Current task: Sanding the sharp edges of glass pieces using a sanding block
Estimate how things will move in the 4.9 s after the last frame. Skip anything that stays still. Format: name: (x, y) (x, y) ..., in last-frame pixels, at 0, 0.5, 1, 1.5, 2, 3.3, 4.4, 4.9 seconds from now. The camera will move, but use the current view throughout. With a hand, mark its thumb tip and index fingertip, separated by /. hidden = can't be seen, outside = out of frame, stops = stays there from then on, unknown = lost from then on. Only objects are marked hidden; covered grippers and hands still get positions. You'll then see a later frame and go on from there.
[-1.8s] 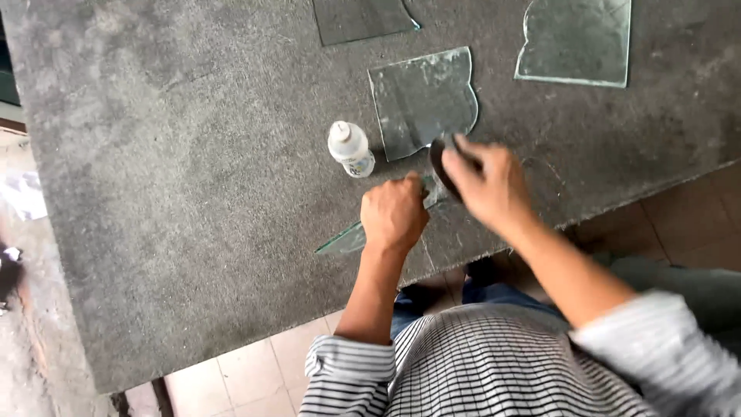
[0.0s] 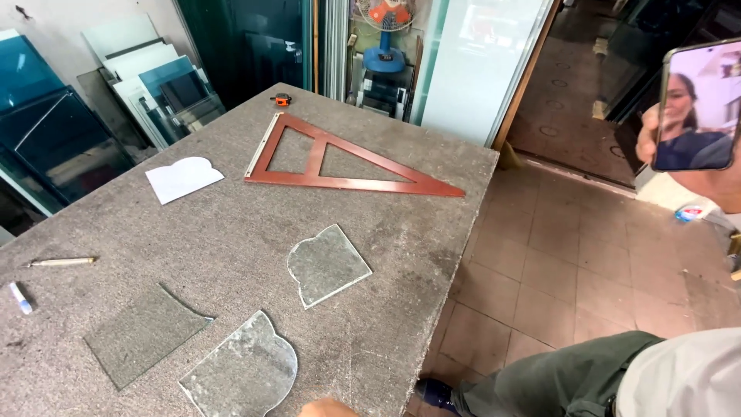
dark round sanding block: hidden hidden hidden (334, 377) outside outside (378, 389) (384, 379)
right hand: (724, 120)/(662, 108) outside/(676, 114) outside/(674, 119) (367, 348)/(383, 361) outside outside (373, 377)/(366, 386) unknown

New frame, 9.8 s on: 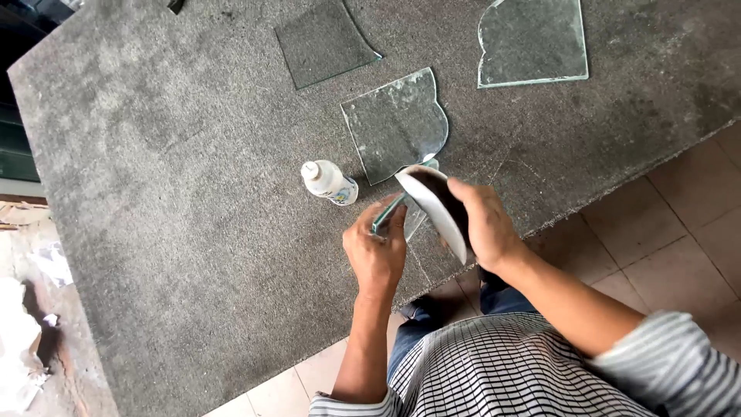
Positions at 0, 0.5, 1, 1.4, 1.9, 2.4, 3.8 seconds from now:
dark round sanding block: (439, 211) (443, 192) (465, 218) (487, 192) (411, 234) (394, 235) (451, 224)
scalloped clear glass piece: (403, 206) (401, 206) (407, 223) (416, 220) (372, 244) (370, 254) (380, 236)
left hand: (398, 201)/(397, 196) (395, 201)/(395, 194) (418, 214)/(420, 207) (422, 218)/(425, 208) (361, 252)/(361, 244) (363, 259)/(362, 258) (382, 240)/(374, 232)
right hand: (447, 182)/(437, 223) (451, 159)/(436, 196) (451, 180)/(467, 226) (469, 160)/(479, 200) (404, 242)/(403, 212) (381, 254)/(383, 224) (439, 204)/(438, 225)

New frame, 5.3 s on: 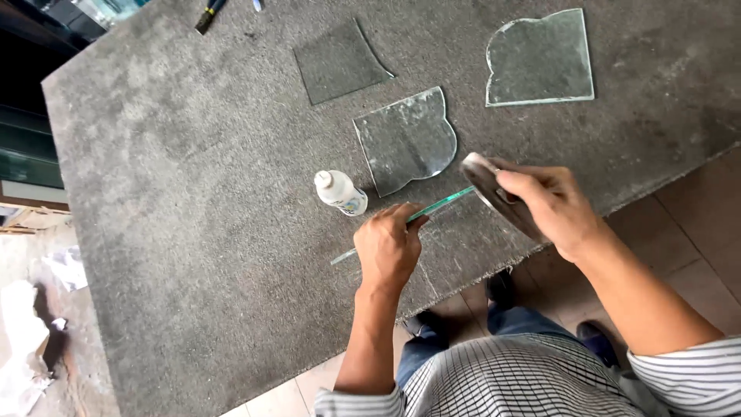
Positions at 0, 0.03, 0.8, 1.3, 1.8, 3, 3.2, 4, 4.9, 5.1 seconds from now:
dark round sanding block: (501, 197) (493, 199) (475, 221) (463, 235) (445, 229) (439, 241) (428, 252) (430, 238) (400, 217) (426, 188)
scalloped clear glass piece: (408, 222) (406, 224) (421, 219) (430, 217) (404, 223) (395, 244) (394, 246) (391, 246) (377, 225) (388, 225)
right hand: (481, 178)/(482, 197) (480, 185)/(477, 197) (476, 213)/(463, 191) (458, 230)/(452, 197) (438, 220)/(436, 223) (440, 230)/(423, 241) (423, 259)/(416, 236) (425, 242)/(421, 236) (401, 227)/(398, 194) (415, 190)/(420, 179)

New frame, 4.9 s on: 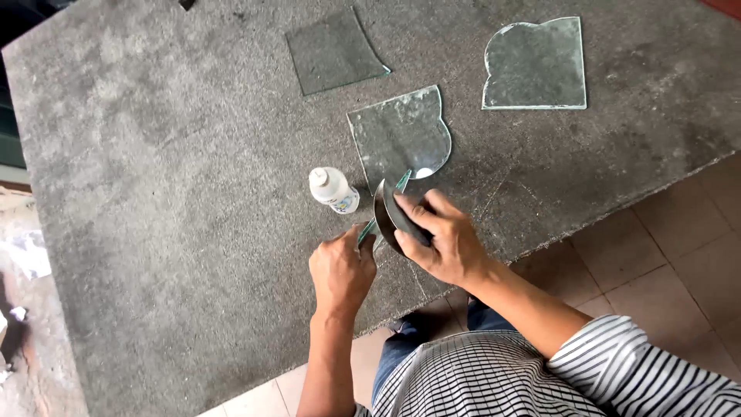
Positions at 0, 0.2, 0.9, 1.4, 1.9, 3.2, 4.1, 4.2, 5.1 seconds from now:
dark round sanding block: (398, 219) (423, 190) (380, 241) (390, 215) (401, 215) (514, 251) (489, 239) (490, 240) (490, 229)
scalloped clear glass piece: (373, 226) (384, 226) (351, 258) (357, 256) (355, 264) (264, 297) (250, 291) stops
small white plastic bottle: (333, 190) (333, 190) (333, 190) (333, 190) (333, 190) (333, 190) (333, 190) (331, 191) (252, 163)
left hand: (372, 238)/(367, 233) (368, 239)/(366, 234) (358, 260)/(356, 255) (359, 262)/(353, 264) (360, 264)/(357, 269) (232, 318)/(236, 320) (344, 209)/(268, 183) (352, 195)/(292, 170) (315, 194)/(291, 197)
right hand: (399, 230)/(396, 196) (414, 193)/(417, 181) (377, 252)/(379, 218) (382, 232)/(390, 220) (392, 217)/(402, 204) (509, 236)/(517, 227) (473, 229)/(496, 233) (474, 229)/(496, 234) (474, 220)/(495, 237)

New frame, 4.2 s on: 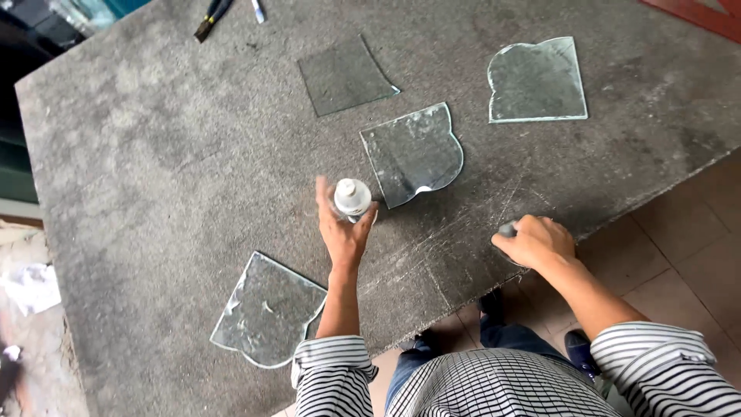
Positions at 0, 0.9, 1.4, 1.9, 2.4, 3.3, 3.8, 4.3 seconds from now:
dark round sanding block: (512, 240) (510, 230) (507, 227) (512, 232) (502, 223) (463, 174) hidden hidden
scalloped clear glass piece: (412, 153) (412, 153) (411, 150) (413, 146) (427, 220) hidden hidden hidden
small white plastic bottle: (353, 200) (276, 176) stops
left hand: (375, 203)/(317, 181) (334, 205)/(311, 209) (381, 158)/(366, 172) (390, 143)/(383, 146) (401, 230)/(392, 228) unknown
right hand: (496, 230)/(516, 234) (494, 222)/(516, 237) (495, 226)/(511, 239) (500, 234)/(516, 230) (493, 214)/(489, 207) (471, 183)/(474, 153) unknown

